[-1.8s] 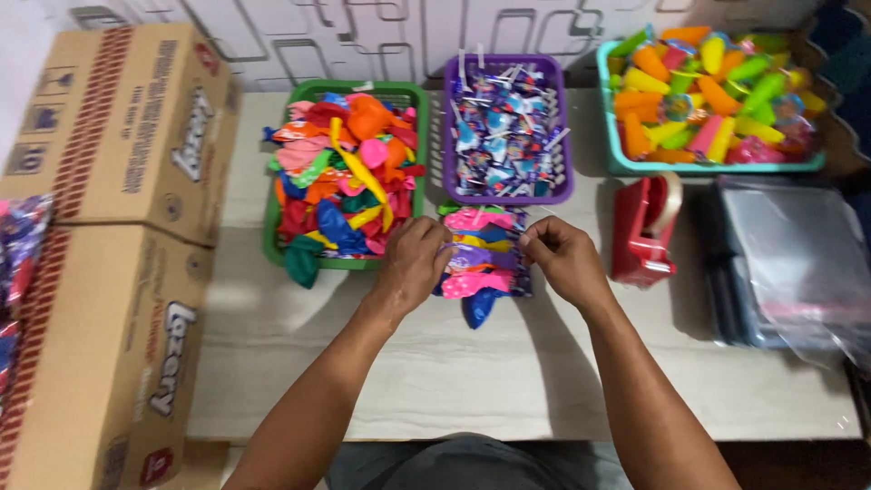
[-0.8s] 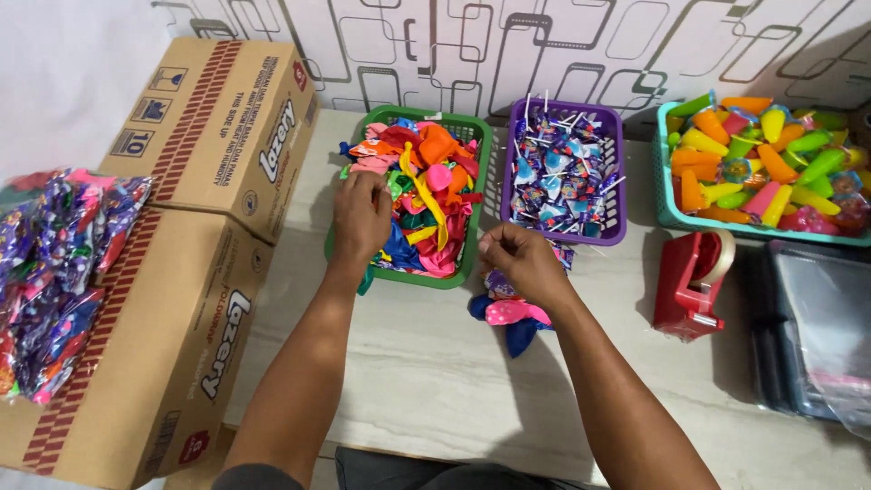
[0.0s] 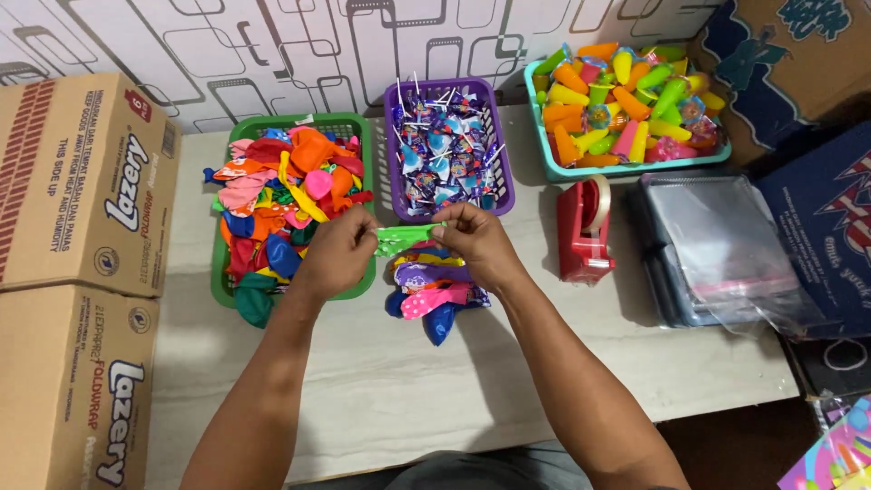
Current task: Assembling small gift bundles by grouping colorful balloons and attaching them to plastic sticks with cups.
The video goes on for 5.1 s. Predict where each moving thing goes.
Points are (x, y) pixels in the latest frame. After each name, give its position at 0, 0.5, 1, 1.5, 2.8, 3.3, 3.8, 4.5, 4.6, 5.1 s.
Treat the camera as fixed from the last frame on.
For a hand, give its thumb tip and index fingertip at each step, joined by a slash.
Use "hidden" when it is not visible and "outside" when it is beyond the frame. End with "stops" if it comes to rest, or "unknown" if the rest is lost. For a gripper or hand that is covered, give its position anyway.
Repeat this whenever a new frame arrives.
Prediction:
light green polka-dot balloon: (401, 238) (429, 261) (415, 253) (404, 239) (421, 264) (418, 288) (419, 294) (419, 303) (419, 313) (420, 338)
purple-wrapped lollipop: hidden hidden hidden hidden (440, 204) (458, 228) (452, 257) (480, 297) (483, 303) (479, 320)
left hand: (371, 235)/(375, 233) (425, 251)/(427, 244) (426, 236)/(428, 226) (405, 215)/(418, 208) (437, 219)/(440, 223) (444, 250)/(445, 255) (442, 264)/(440, 258) (423, 305)/(422, 291) (424, 312)/(422, 299) (429, 316)/(428, 306)
right hand: (433, 230)/(434, 218) (437, 246)/(438, 235) (440, 232)/(436, 223) (498, 161)/(482, 145) (469, 222)/(458, 188) (455, 239)/(458, 205) (459, 221)/(449, 235) (489, 306)/(493, 285) (492, 304)/(497, 287) (486, 325)/(482, 299)

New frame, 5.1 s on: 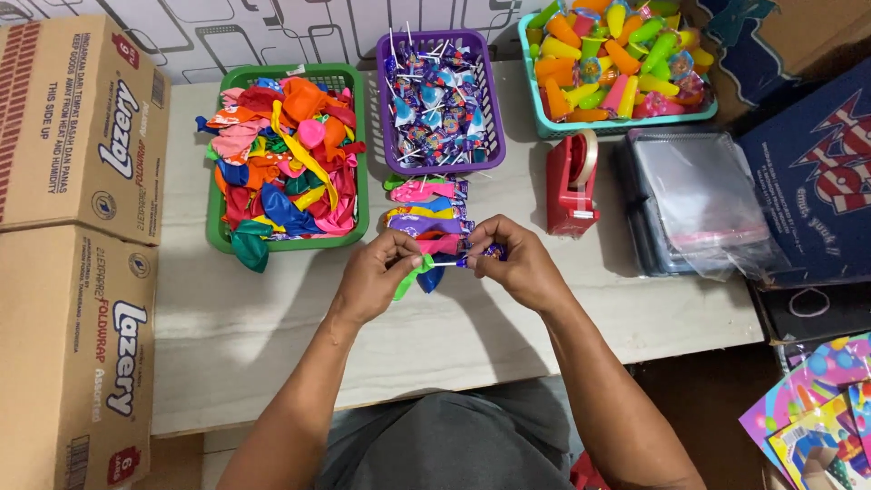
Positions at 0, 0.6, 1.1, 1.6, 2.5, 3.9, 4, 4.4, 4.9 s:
light green polka-dot balloon: (411, 278) (444, 265) (436, 247) (424, 239) hidden (436, 235) (434, 249) (433, 260) (434, 263)
purple-wrapped lollipop: (467, 260) (474, 251) (470, 246) (457, 238) (456, 247) (462, 220) (458, 218) (449, 216) (450, 217)
left hand: (420, 259)/(419, 249) (452, 254)/(451, 249) (443, 247)/(450, 233) (442, 242)/(445, 231) (447, 257)/(445, 247) (442, 237)/(444, 219) (442, 233)/(443, 220) (438, 231)/(433, 225) (441, 236)/(437, 229)
right hand: (473, 264)/(470, 240) (482, 253)/(472, 236) (477, 250)/(470, 235) (450, 253)/(453, 219) (454, 251)/(451, 233) (447, 233)/(456, 214) (447, 236)/(452, 212) (454, 231)/(454, 230) (467, 226)/(466, 228)

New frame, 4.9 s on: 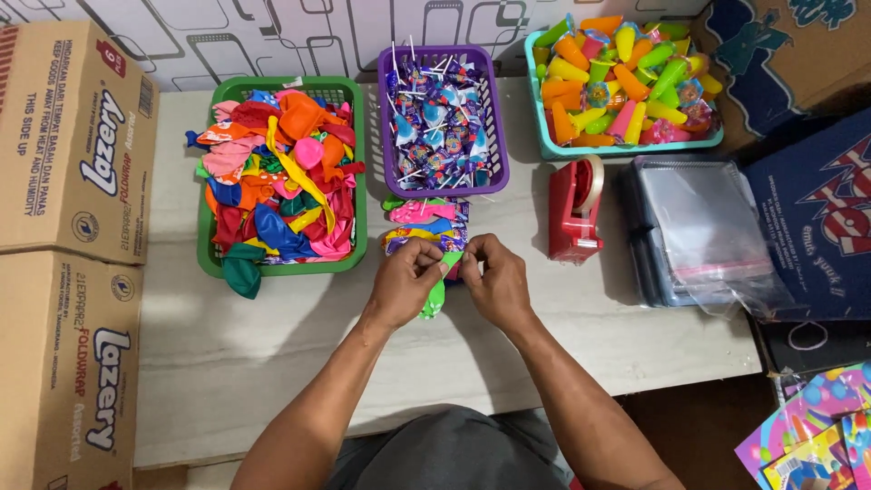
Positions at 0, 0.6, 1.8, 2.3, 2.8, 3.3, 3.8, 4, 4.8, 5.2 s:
light green polka-dot balloon: (435, 293) (429, 287) (425, 249) (432, 256) (432, 291) (435, 294) (443, 297) (433, 291) (426, 294) (433, 287)
left hand: (442, 264)/(439, 256) (439, 263)/(450, 250) (431, 259)/(434, 242) (443, 264)/(443, 254) (439, 256)/(444, 248) (441, 256)/(447, 250) (450, 260)/(448, 236) stops
right hand: (471, 256)/(469, 258) (448, 264)/(452, 231) (455, 247)/(459, 237) (450, 255)/(453, 247) (447, 257)/(451, 238) (450, 253)/(455, 244) (448, 256)/(450, 248) (453, 252)/(446, 246) (452, 258)/(452, 255) (455, 257)/(454, 241)

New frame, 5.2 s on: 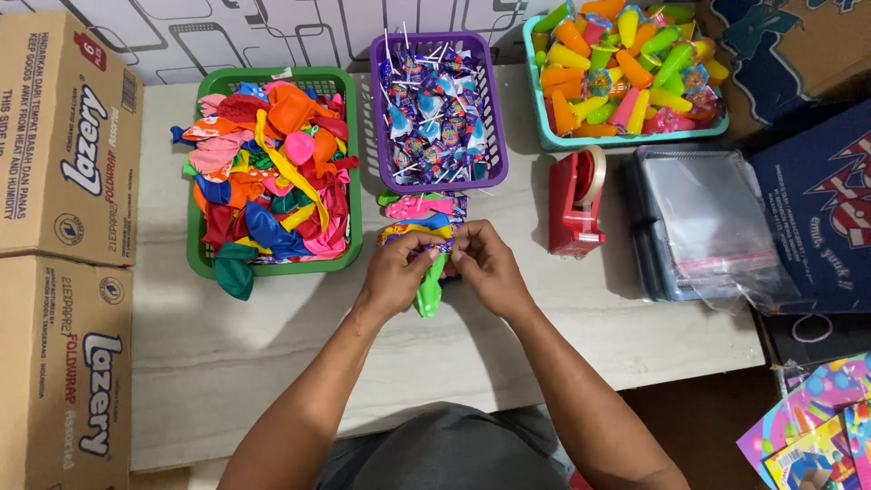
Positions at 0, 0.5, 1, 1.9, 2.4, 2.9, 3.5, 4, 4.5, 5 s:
light green polka-dot balloon: (429, 290) (429, 287) (438, 248) (438, 233) (402, 232) stops
purple-wrapped lollipop: (444, 246) (444, 246) (466, 244) (460, 235) (452, 231) hidden hidden hidden hidden hidden
dark blue balloon: (269, 230) (269, 230) (269, 230) (269, 230) (269, 230) (262, 220) (354, 213) (404, 241) (413, 245) (419, 228)
left hand: (434, 248)/(443, 237) (436, 253)/(438, 237) (439, 255)/(441, 235) (426, 246)/(429, 241) (382, 230)/(379, 225) (269, 229)/(252, 206) (348, 205)/(346, 203) (402, 231)/(404, 231) (403, 232)/(406, 235) (393, 227)/(395, 229)
right hand: (453, 255)/(451, 238) (450, 254)/(448, 244) (464, 243)/(467, 237) (460, 237)/(461, 235) (456, 224)/(455, 224) (389, 237)/(387, 236) (388, 227)/(388, 181) (418, 236)/(421, 226) (429, 247)/(436, 239) (446, 229)/(448, 215)

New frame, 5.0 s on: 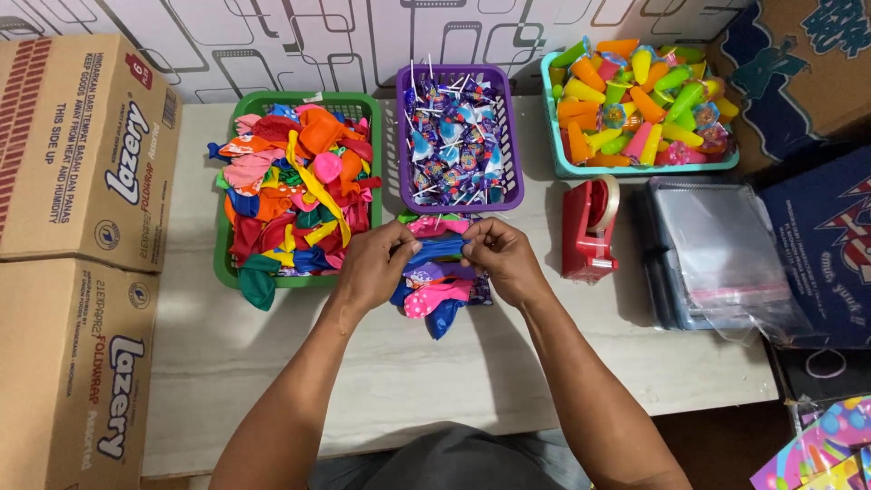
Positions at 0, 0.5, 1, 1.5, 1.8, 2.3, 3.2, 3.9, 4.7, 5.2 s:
dark blue balloon: (438, 248) (428, 260) (411, 239) (389, 224) (398, 231) (426, 260) (424, 254) (426, 262) (441, 252) (444, 252)
blue and purple wrapped lollipop: hidden hidden hidden hidden (454, 173) (462, 226) (476, 232) (486, 248) (472, 253) (473, 255)
left hand: (414, 245)/(415, 248) (435, 254)/(435, 239) (415, 221)/(419, 218) (387, 198)/(387, 194) (395, 199)/(402, 190) (450, 227)/(447, 223) (431, 239)/(445, 217) (434, 251)/(441, 239) (446, 256)/(447, 245) (441, 258)/(444, 248)
right hand: (463, 249)/(466, 237) (443, 247)/(441, 236) (452, 208)/(446, 202) (429, 167)/(422, 151) (470, 173)/(475, 163) (473, 228)/(474, 213) (483, 237)/(491, 225) (488, 255)/(491, 240) (466, 261)/(468, 245) (473, 267)/(470, 252)

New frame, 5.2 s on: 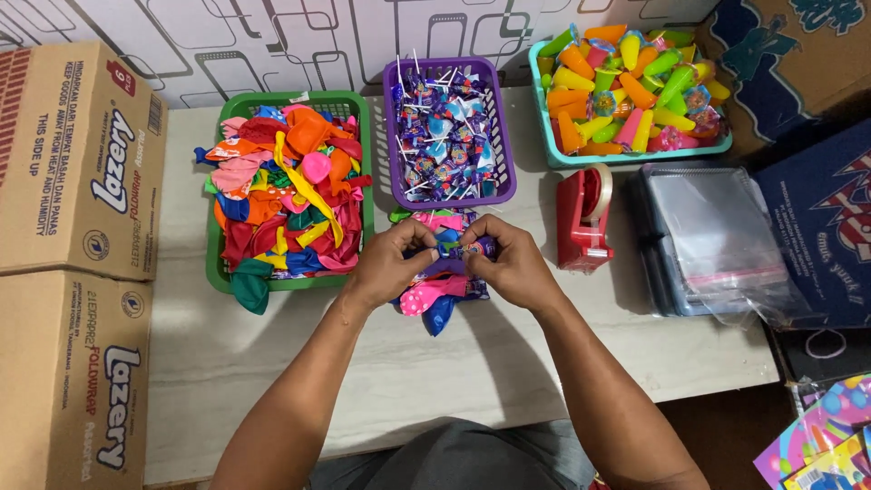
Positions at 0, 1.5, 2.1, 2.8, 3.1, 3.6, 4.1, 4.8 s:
dark blue balloon: (435, 248) (414, 234) (426, 222) (423, 227) (425, 228) (420, 221) (415, 214) (423, 215)
blue and purple wrapped lollipop: (465, 249) (476, 251) (456, 246) (441, 264) (444, 266) (441, 257) (431, 259) (438, 253)
left hand: (434, 253)/(436, 244) (391, 218)/(384, 209) (427, 243)/(432, 238) (430, 241)/(430, 243) (432, 250)/(427, 252) (426, 251)/(428, 248) (422, 237)/(420, 236) (423, 248)/(426, 245)
right hand: (465, 261)/(461, 246) (464, 257)/(473, 249) (445, 242)/(455, 239) (437, 260)/(443, 249) (441, 257)/(447, 250) (445, 240)/(445, 237) (440, 247)/(439, 240) (443, 247)/(443, 237)

